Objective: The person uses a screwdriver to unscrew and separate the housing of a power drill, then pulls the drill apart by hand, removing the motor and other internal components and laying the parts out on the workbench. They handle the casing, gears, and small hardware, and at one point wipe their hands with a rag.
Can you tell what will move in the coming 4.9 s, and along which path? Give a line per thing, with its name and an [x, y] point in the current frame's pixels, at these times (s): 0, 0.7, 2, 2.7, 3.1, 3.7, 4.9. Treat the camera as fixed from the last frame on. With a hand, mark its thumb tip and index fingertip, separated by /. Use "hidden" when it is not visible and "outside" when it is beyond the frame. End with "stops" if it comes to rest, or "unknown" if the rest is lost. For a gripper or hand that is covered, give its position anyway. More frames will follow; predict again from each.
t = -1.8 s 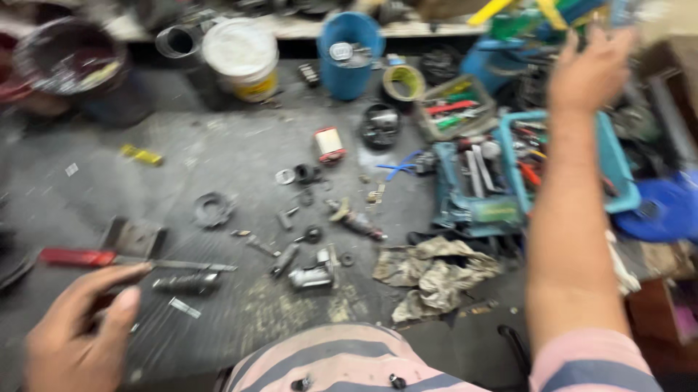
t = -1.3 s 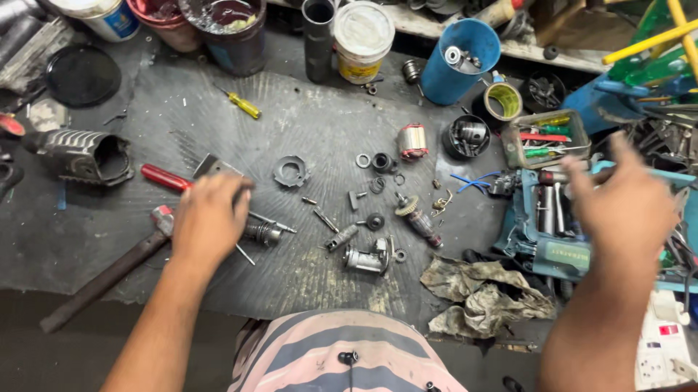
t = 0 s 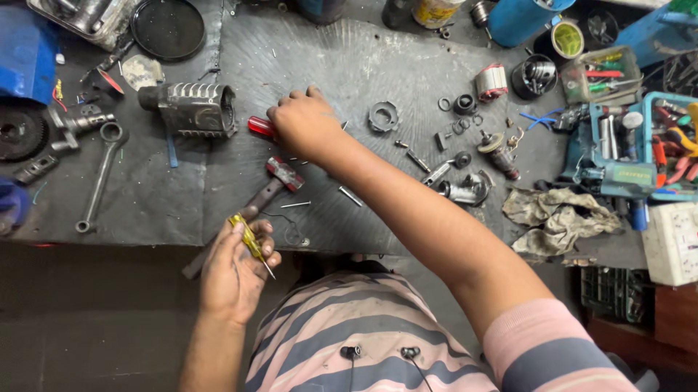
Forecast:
small yellow screwdriver: [251, 243] [321, 204] [447, 210] [558, 145] hidden hidden hidden
long red-handled screwdriver: [264, 128] [492, 107] outside outside outside hidden hidden
red-headed hammer: [255, 204] [255, 204] [255, 204] [255, 204] [255, 204] [255, 204] [176, 213]
left hand: [236, 228]/[250, 213] [322, 204]/[315, 167] [456, 217]/[425, 172] [483, 200]/[475, 174] [448, 210]/[448, 195] [421, 228]/[416, 217] [170, 252]/[147, 233]
right hand: [280, 131]/[279, 123] [508, 106]/[562, 53] outside [561, 157]/[567, 145] [617, 81]/[662, 37] [546, 222]/[552, 197] [310, 277]/[296, 253]

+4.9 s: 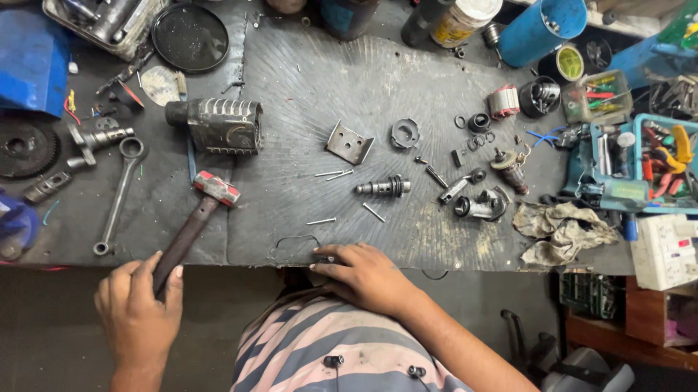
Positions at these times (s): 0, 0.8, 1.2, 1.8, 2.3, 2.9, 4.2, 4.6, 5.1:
red-headed hammer: [192, 229] [177, 236] stops
ribbed metal drill gear housing: [220, 125] [296, 215] [395, 278] [404, 304] [419, 300] [443, 303] [466, 272] [471, 274] [475, 271]
left hand: [182, 268]/[158, 250] [301, 254]/[275, 175] [391, 321]/[384, 245] [390, 348]/[402, 271] [394, 335]/[413, 252] [399, 311]/[431, 280] [425, 332]/[419, 296] [421, 312]/[423, 302] [429, 312]/[426, 306]
right hand: [329, 291]/[315, 267] [432, 326]/[437, 311] [434, 345]/[439, 316] [379, 332]/[394, 262] [408, 356]/[413, 252] [431, 352]/[421, 270] [430, 280]/[489, 262] stops

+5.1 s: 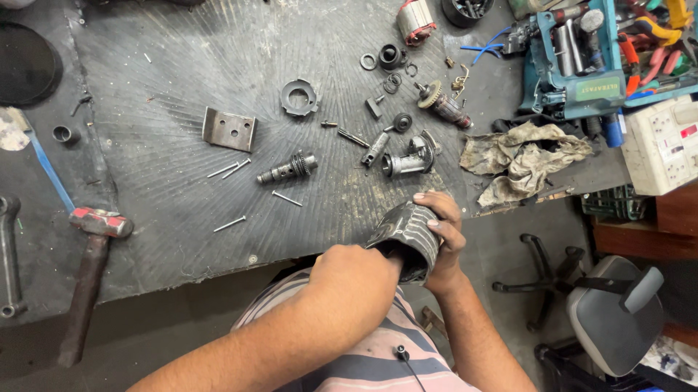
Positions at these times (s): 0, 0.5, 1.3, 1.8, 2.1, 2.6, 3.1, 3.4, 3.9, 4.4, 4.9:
ribbed metal drill gear housing: [408, 241] [404, 240] [432, 206] [452, 191] [454, 203] [440, 224] [410, 254] [406, 253] [405, 245] [368, 215] [365, 196]
dirty beige rag: [523, 160] [523, 160] [523, 160] [523, 160] [523, 160] [523, 160] [523, 160] [523, 160] [523, 160] [523, 160] [505, 164]
left hand: [376, 289]/[376, 282] [375, 281]/[373, 280] [388, 248]/[398, 236] [408, 247]/[403, 201] [345, 202]/[345, 213] outside outside outside outside [134, 64]/outside [332, 224]/[324, 181]
right hand: [380, 252]/[431, 224] [390, 236]/[429, 226] [395, 203]/[448, 179] [408, 215]/[449, 161] [411, 225]/[448, 171] [400, 241]/[442, 195] [380, 269]/[422, 225] [379, 270]/[421, 223] [378, 262]/[418, 218] [372, 251]/[377, 200] [503, 177]/[531, 159]

